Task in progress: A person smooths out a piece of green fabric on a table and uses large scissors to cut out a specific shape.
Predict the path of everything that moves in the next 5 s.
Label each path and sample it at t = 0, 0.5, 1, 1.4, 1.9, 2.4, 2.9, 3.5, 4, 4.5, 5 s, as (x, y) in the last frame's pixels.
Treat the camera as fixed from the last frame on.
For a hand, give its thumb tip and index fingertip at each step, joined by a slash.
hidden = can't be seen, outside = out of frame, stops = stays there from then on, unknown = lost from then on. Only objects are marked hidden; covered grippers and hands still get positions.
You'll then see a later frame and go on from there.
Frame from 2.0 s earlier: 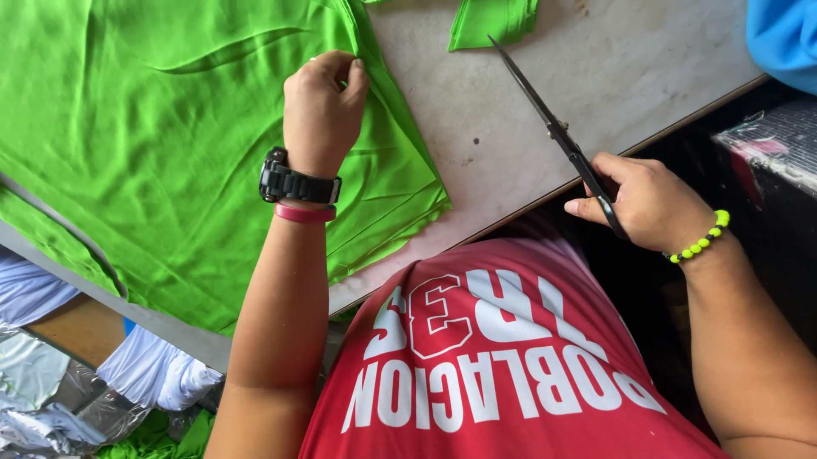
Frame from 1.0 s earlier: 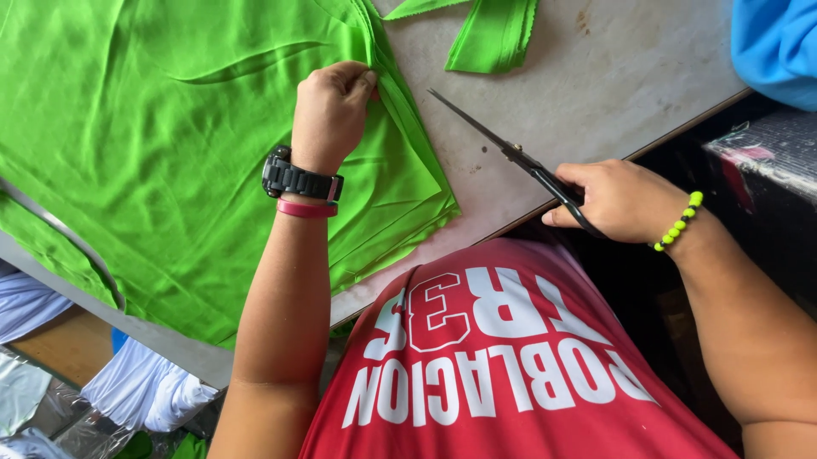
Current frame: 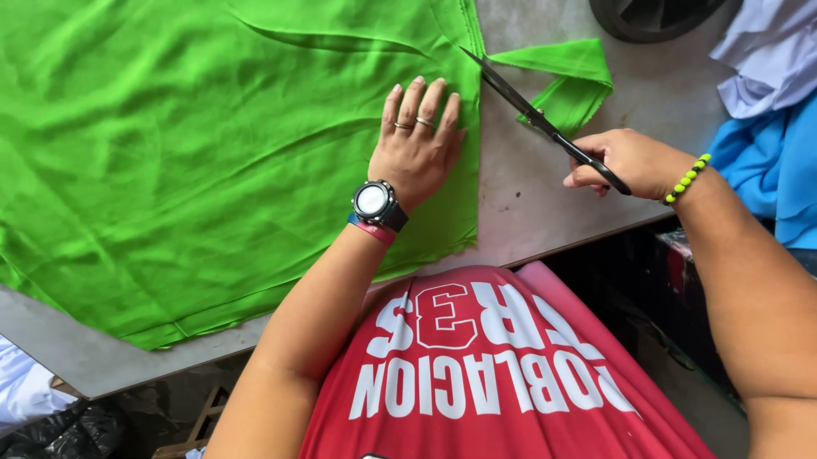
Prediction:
large black scissors: (536, 119) (531, 111) (530, 110) (517, 108) (502, 117) (480, 116) (464, 108) (447, 66) (439, 38) (426, 3) outside
left hand: (463, 128)/(457, 97) (459, 127)/(455, 97) (457, 131)/(453, 100) (374, 137)/(345, 104) (318, 133)/(280, 110) (319, 134)/(281, 112) (317, 135)/(279, 112) stops
right hand: (568, 181)/(586, 182) (565, 170)/(591, 172) (554, 173)/(574, 176) (541, 170)/(567, 177) (518, 185)/(543, 194) (488, 185)/(506, 199) (469, 178)/(484, 193) (454, 145)/(468, 160) (444, 112)/(461, 127) (429, 77)/(447, 92) (412, 56)/(434, 74)

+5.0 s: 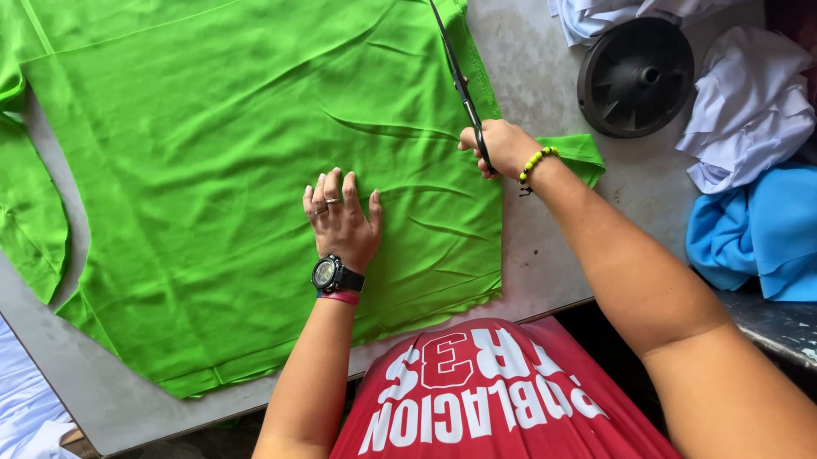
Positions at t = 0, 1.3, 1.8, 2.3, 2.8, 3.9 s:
large black scissors: (461, 84) (439, 19) (462, 37) (563, 209) (570, 269) (545, 260)
large green fabric panel: (281, 176) (281, 176) (281, 176) (281, 176) (449, 224) (447, 250)
left hand: (374, 193)/(351, 174) (376, 199)/(353, 181) (387, 205)/(359, 188) (502, 313)/(490, 304) (479, 314)/(499, 302) (507, 287)/(507, 281)
right hand: (457, 140)/(471, 153) (434, 83)/(456, 96) (455, 74)/(479, 87) (611, 242)/(636, 234) (629, 294)/(630, 286) (603, 273)/(610, 263)

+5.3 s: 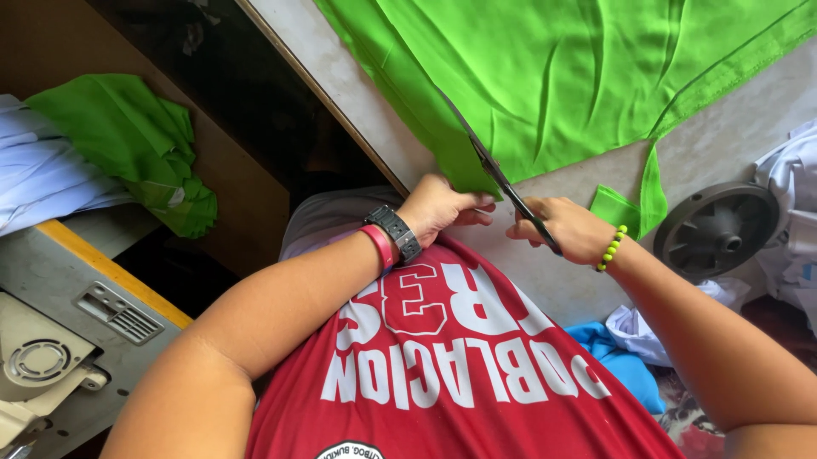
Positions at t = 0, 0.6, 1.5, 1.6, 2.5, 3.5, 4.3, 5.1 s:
large black scissors: (492, 167) (472, 132) (444, 91) (437, 74) (384, 2) outside outside outside
large green fabric panel: (562, 64) (570, 25) outside stops
long green fabric strip: (415, 112) (410, 98) (401, 81) (399, 77) (389, 57) (387, 40) (382, 26) (385, 11)
left hand: (494, 199)/(495, 188) (498, 201)/(496, 191) (492, 202)/(490, 198) (492, 203)/(491, 200) (488, 204)/(484, 209) (489, 211)/(487, 215) (481, 209)/(476, 215) (487, 212)/(480, 227)
right hand: (509, 232)/(524, 238) (490, 201)/(511, 211) (462, 164)/(494, 179) (456, 149)/(484, 167) (412, 94)/(444, 103) outside/(381, 10) outside outside

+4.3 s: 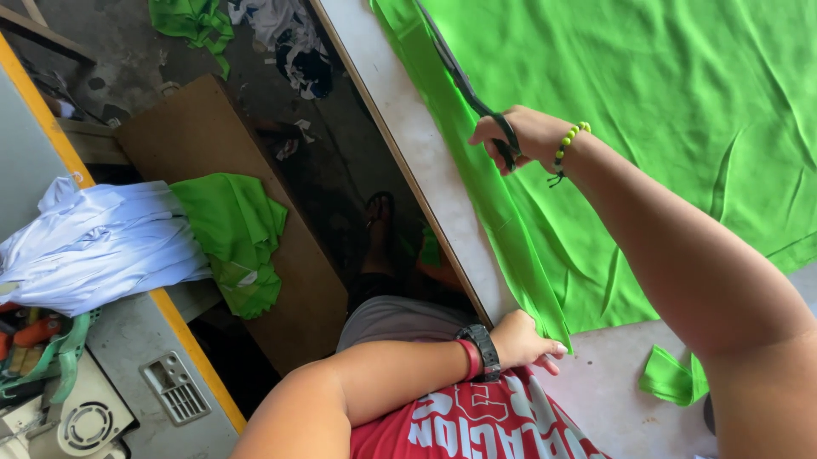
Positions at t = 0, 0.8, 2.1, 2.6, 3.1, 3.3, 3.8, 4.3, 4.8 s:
large black scissors: (461, 80) (433, 26) (618, 165) (614, 216) (619, 288) (674, 296) (620, 230) (525, 223) (616, 296)
large green fabric panel: (645, 134) (645, 134) (645, 134) (645, 134) (645, 134) (645, 134) (583, 73) (535, 21) (497, 58)
long green fabric strip: (479, 185) (482, 175) (195, 174) outside outside hidden hidden hidden hidden
left hand: (561, 347)/(552, 351) (565, 351)/(557, 363) (75, 151)/outside outside outside outside outside outside (565, 96)/(580, 25)
right hand: (470, 137)/(490, 153) (441, 82)/(458, 96) (609, 223)/(626, 252) (614, 287)/(585, 256) (598, 293)/(592, 318) (612, 306)/(602, 329) (582, 271)/(594, 274) (486, 253)/(476, 267) (587, 327)/(586, 351)

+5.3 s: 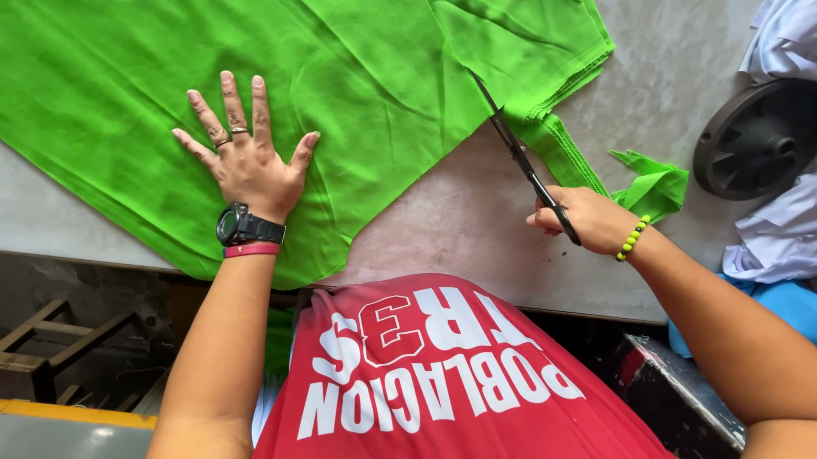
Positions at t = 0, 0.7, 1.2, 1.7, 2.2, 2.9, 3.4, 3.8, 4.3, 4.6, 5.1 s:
large black scissors: (518, 153) (504, 126) (497, 110) (482, 89) (464, 56) (439, 16) outside outside outside outside outside
right hand: (530, 219)/(551, 227) (517, 194)/(538, 204) (508, 176)/(533, 190) (495, 158)/(519, 176) (482, 128)/(504, 140) (453, 83)/(475, 101) (424, 39)/(452, 57) outside/(412, 13) outside outside outside

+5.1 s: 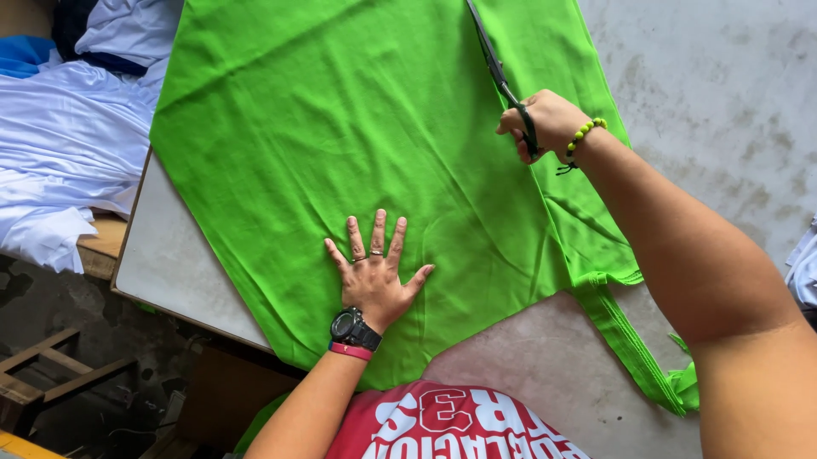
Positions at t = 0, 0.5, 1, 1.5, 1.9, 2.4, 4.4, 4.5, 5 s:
large black scissors: (497, 71) (485, 41) (475, 6) outside outside (629, 254) (625, 321) (584, 335) (364, 361)
small folded green fabric scrap: (686, 385) (686, 385) (686, 385) (686, 385) (686, 385) (686, 385) (686, 385) (686, 385) (84, 330)
left hand: (431, 269)/(405, 222) (434, 270)/(403, 221) (433, 270)/(404, 221) (435, 270)/(405, 221) (426, 249)/(397, 207) outside (61, 343)/(55, 335) (115, 357)/(116, 351) (66, 357)/(71, 324)
right hand: (497, 123)/(514, 137) (480, 92)/(495, 104) (470, 61)/(488, 77) (468, 54)/(489, 62) (469, 51)/(485, 71) (596, 293)/(605, 305) (578, 345)/(608, 349) (534, 350)/(559, 359) (354, 387)/(365, 382)

